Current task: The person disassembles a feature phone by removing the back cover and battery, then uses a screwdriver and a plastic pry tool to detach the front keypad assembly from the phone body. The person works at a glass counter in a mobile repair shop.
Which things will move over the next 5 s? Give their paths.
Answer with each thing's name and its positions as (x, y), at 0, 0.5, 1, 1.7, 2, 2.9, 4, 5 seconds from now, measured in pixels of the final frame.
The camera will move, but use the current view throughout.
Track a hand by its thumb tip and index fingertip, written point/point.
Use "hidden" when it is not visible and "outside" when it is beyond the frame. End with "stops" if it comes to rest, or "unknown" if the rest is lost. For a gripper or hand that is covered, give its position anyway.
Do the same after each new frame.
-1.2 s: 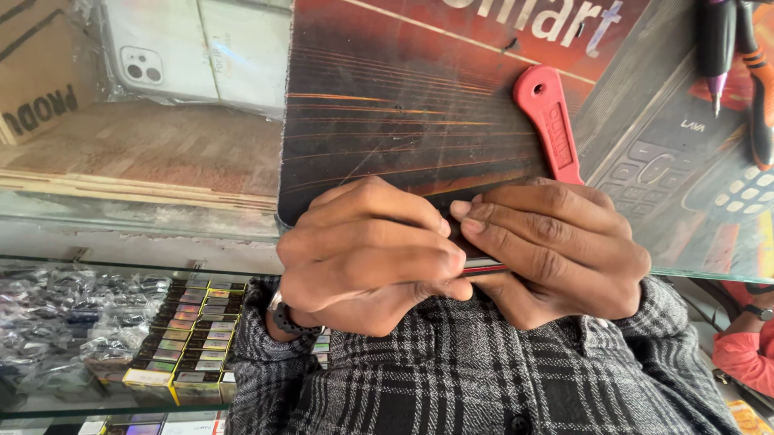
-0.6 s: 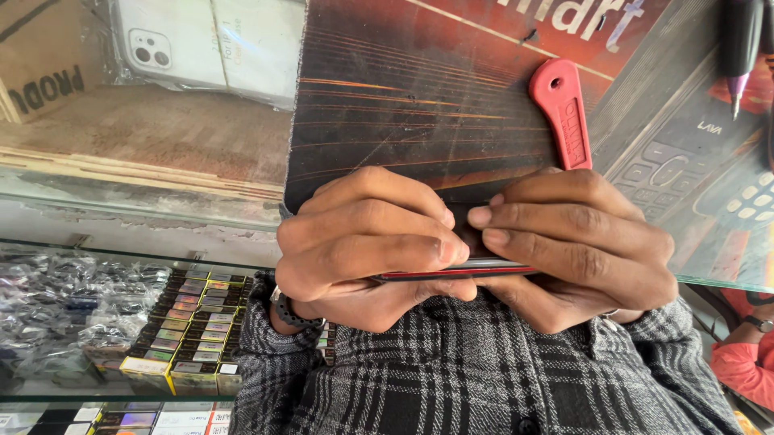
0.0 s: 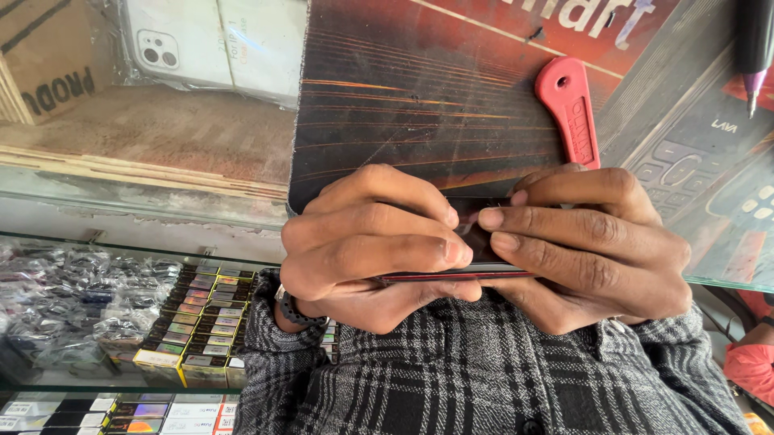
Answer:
black and red feature phone: (479, 251) (486, 249) (542, 190) (543, 193) (539, 202) (547, 224) (526, 233) (468, 182)
red utility knife: (574, 118) (574, 118) (574, 118) (574, 118) (574, 118) (574, 118) (574, 118) (563, 130)
left hand: (489, 298)/(449, 252) (491, 291)/(455, 223) (481, 276)/(466, 231) (524, 283)/(512, 171) (518, 286)/(515, 193) (496, 298)/(456, 265) (484, 295)/(429, 267) (443, 282)/(399, 77)
right hand: (477, 274)/(505, 235) (473, 263)/(521, 222) (512, 242)/(654, 59) (576, 234)/(641, 132) (590, 227)/(650, 158) (635, 213)/(587, 238) (631, 237)/(638, 223) (560, 193)/(592, 144)

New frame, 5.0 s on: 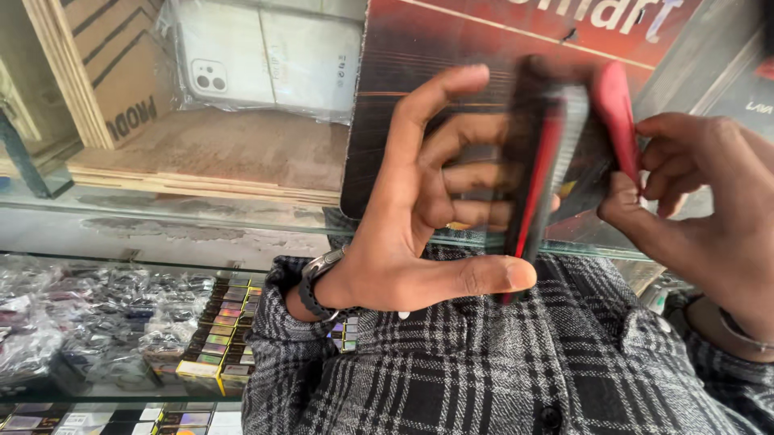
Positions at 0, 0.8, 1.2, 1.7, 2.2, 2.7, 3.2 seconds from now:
black and red feature phone: (539, 175) (465, 156) (467, 146) (460, 140) (483, 143) (476, 129) (468, 120)
red utility knife: (618, 123) (644, 229) (622, 246) (622, 245) (628, 218) (619, 237) (604, 204)
left hand: (521, 270)/(464, 83) (519, 222)/(401, 95) (527, 207)/(423, 81) (528, 204)/(404, 76) (542, 211)/(435, 79) (551, 206)/(430, 60) (543, 198)/(419, 45)
right hand: (610, 185)/(643, 135) (610, 244)/(583, 195) (569, 239)/(573, 210) (583, 224)/(554, 176) (615, 212)/(607, 166) (617, 245)/(594, 194) (562, 245)/(562, 204)

